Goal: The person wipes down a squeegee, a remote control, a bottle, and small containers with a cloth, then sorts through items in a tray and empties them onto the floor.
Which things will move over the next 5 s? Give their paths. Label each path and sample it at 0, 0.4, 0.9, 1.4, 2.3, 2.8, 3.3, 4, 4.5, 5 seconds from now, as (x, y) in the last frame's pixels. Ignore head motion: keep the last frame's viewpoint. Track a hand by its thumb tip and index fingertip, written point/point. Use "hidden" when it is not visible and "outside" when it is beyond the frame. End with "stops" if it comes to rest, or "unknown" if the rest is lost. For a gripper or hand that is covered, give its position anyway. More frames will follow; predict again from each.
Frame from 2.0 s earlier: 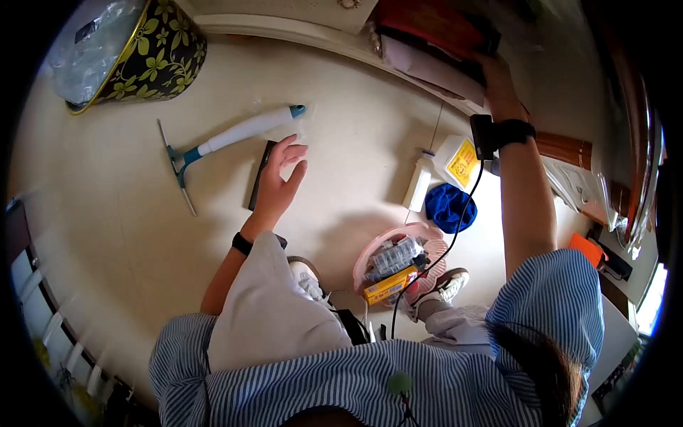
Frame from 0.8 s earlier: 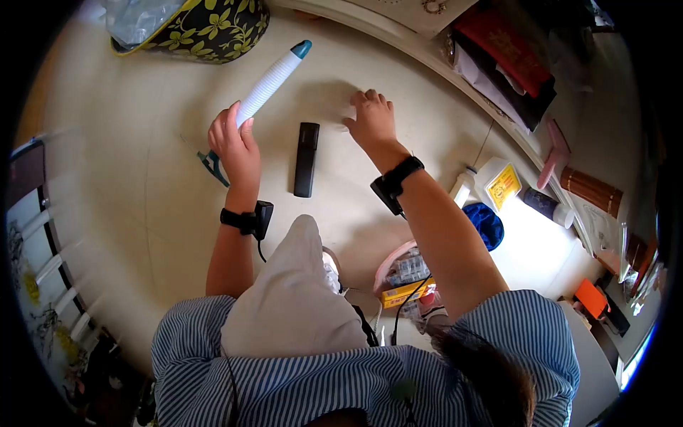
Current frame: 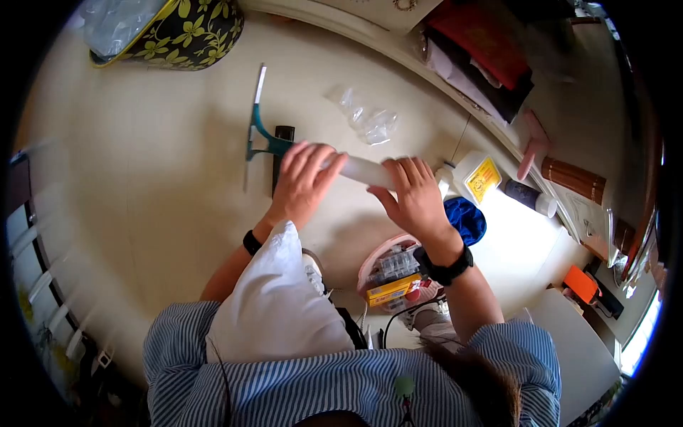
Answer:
white and teal squeegee: (326, 161) (511, 188) (474, 148) (373, 178) (343, 152) (341, 135) (342, 137) (357, 135) (268, 172) (299, 183)
blue cloth: (465, 220) (465, 220) (465, 220) (465, 220) (342, 180) (347, 161) (329, 165) (344, 166) (321, 236) (333, 244)
left hand: (329, 171)/(346, 156) (315, 163)/(301, 139) (365, 204)/(362, 164) (357, 215)/(355, 192) (354, 214)/(339, 188) (353, 209)/(342, 176) (352, 211)/(349, 207) (338, 196)/(332, 160) (257, 145)/(272, 155) (303, 156)/(311, 164)
right hand: (376, 189)/(388, 159) (476, 242)/(480, 226) (438, 225)/(451, 215) (480, 214)/(497, 212) (376, 159)/(362, 145) (347, 146)/(353, 129) (321, 149)/(327, 142) (340, 151)/(348, 138) (313, 241)/(316, 217) (323, 236)/(326, 210)

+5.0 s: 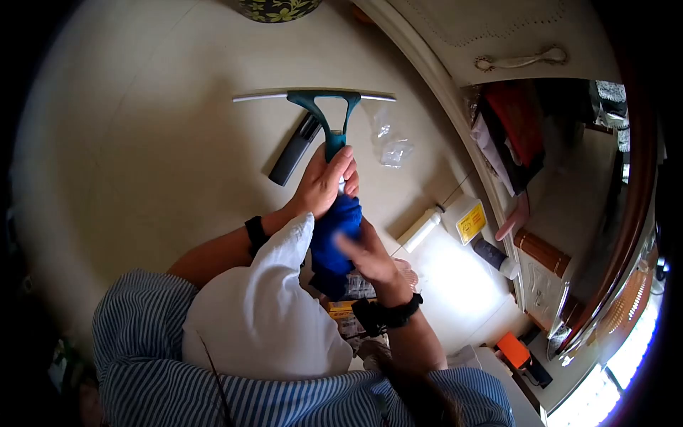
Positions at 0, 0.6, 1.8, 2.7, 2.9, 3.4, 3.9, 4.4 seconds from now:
white and teal squeegee: (337, 171) (341, 172) (360, 255) (359, 206) (355, 212) (359, 211) (345, 180) (361, 204)
blue cloth: (336, 243) (335, 246) (408, 204) (401, 181) (409, 159) (407, 170) (420, 213) (377, 176)
left hand: (347, 147)/(348, 159) (362, 154)/(354, 162) (354, 273)/(351, 254) (371, 224)/(374, 205) (351, 227)/(353, 210) (365, 228)/(362, 206) (357, 184)/(352, 178) (358, 218)/(359, 198)
right hand: (334, 233)/(334, 209) (334, 241)/(335, 221) (410, 181)/(418, 155) (379, 209)/(388, 164) (400, 164)/(418, 143) (403, 180)/(426, 144) (448, 217)/(452, 202) (382, 194)/(378, 166)

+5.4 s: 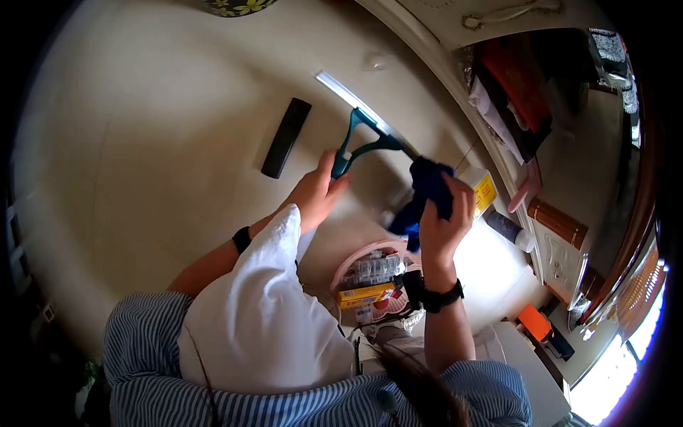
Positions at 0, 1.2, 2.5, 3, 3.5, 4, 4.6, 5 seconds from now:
white and teal squeegee: (337, 171) (335, 145) (523, 84) stops
black remote control: (286, 138) (286, 138) (292, 131) (373, 159) (354, 150) (361, 159) (369, 170) (399, 145)
blue cloth: (425, 197) (449, 174) (449, 174) (449, 174) (425, 177) (376, 156) (428, 132) (373, 178)
left hand: (349, 178)/(338, 159) (345, 144)/(338, 116) (288, 151)/(280, 119) (358, 183)/(358, 132) (341, 152)/(362, 150) (350, 173)/(365, 184) (344, 162)/(367, 170) (358, 153)/(379, 161)
right hand: (434, 202)/(445, 175) (322, 217)/(346, 183) (527, 91)/(524, 94) (378, 171)/(383, 155) (429, 189)/(436, 188) (379, 136)/(385, 128) (438, 137)/(442, 132) (381, 176)/(386, 162)

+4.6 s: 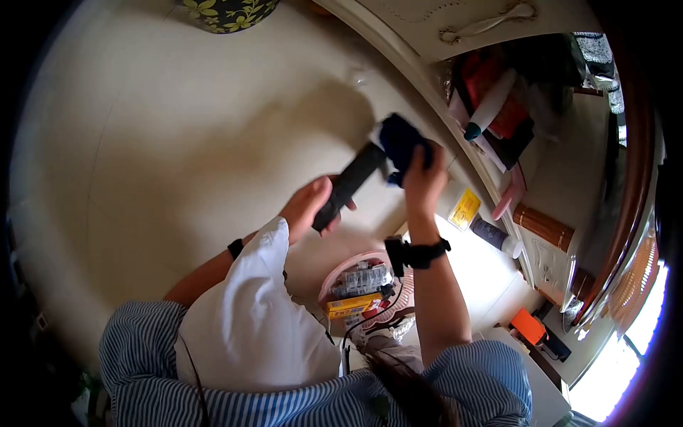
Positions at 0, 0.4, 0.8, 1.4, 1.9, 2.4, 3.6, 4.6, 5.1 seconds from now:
black remote control: (350, 184) (379, 159) (352, 183) (342, 145) (333, 116) (336, 117) (363, 203) (348, 141) (335, 164)
blue cloth: (403, 146) (342, 193) (401, 143) (342, 169) (328, 160) (332, 149) (380, 205) (338, 173) (384, 179)
left hand: (326, 176)/(349, 184) (339, 168)/(360, 174) (325, 175)/(345, 185) (312, 175)/(340, 173) (294, 143)/(325, 142) (300, 147)/(326, 150) (354, 186)/(372, 200) (321, 177)/(347, 178) (350, 218)/(341, 164)
right hand: (418, 149)/(423, 144) (361, 189)/(366, 175) (431, 139)/(427, 135) (339, 166)/(357, 134) (316, 177)/(321, 142) (308, 192)/(315, 152) (434, 146)/(412, 141) (328, 219)/(323, 190) (421, 173)/(404, 162)

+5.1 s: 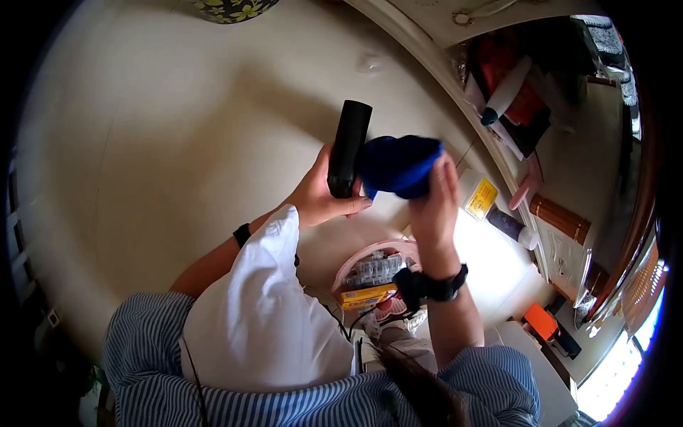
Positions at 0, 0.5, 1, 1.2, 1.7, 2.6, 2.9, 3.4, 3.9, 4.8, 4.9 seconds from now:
black remote control: (349, 149) (362, 178) (362, 149) (358, 152) (365, 148) (528, 91) (530, 88) hidden hidden hidden hidden
blue cloth: (400, 165) (371, 170) (392, 175) (391, 177) (386, 160) (398, 155) (398, 155) (398, 155) (393, 161) (386, 165) (400, 178)
white bottle with blue cap: (428, 214) (428, 214) (428, 214) (428, 214) (428, 214) (428, 214) (428, 214) (428, 214) (431, 198) (344, 142) (343, 136)
left hand: (365, 206)/(355, 150) (364, 224)/(367, 176) (370, 208)/(371, 156) (344, 143)/(368, 174) (357, 153)/(359, 159) (355, 205)/(381, 182) (364, 198)/(381, 176) (357, 186)/(366, 177) (354, 199)/(361, 188) (345, 158)/(334, 132) (347, 159)/(334, 133)
right hand: (439, 159)/(420, 147) (391, 145)/(392, 129) (444, 142)/(442, 136) (423, 169)/(432, 156) (411, 142)/(417, 128) (538, 86)/(534, 83) (545, 85)/(540, 75) (483, 190)/(483, 191) (436, 209)/(437, 199) (426, 154)/(431, 152) (433, 170)/(441, 163)

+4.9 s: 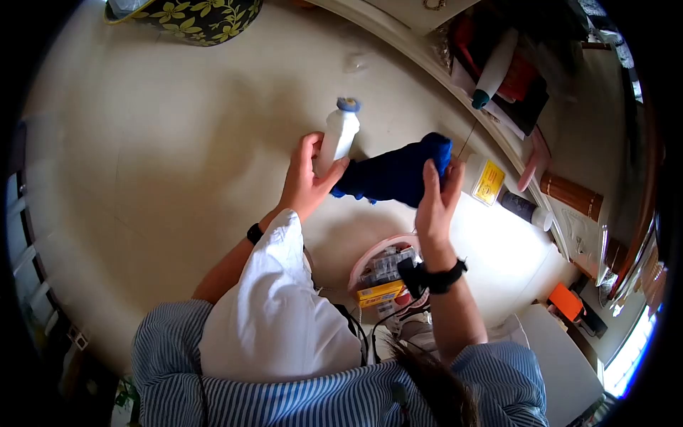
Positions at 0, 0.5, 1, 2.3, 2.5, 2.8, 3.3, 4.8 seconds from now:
blue cloth: (397, 173) (382, 154) (385, 161) (425, 181) (366, 192) (344, 160) (370, 192) (357, 167)
white bottle with blue cap: (337, 139) (361, 148) (364, 150) (340, 153) (359, 161) (359, 181) (335, 166) (381, 178)
left hand: (342, 161)/(327, 137) (357, 174)/(354, 145) (348, 154)/(362, 142) (344, 169)/(338, 148) (363, 181)/(361, 161) (362, 194)/(370, 171) (345, 178)/(356, 158) (346, 183)/(346, 162)
right hand: (428, 161)/(436, 153) (407, 120)/(373, 111) (401, 134)/(379, 118) (479, 160)/(448, 142) (385, 171)/(395, 145) (412, 149)/(388, 132) (387, 192)/(365, 170) (404, 154)/(396, 145)

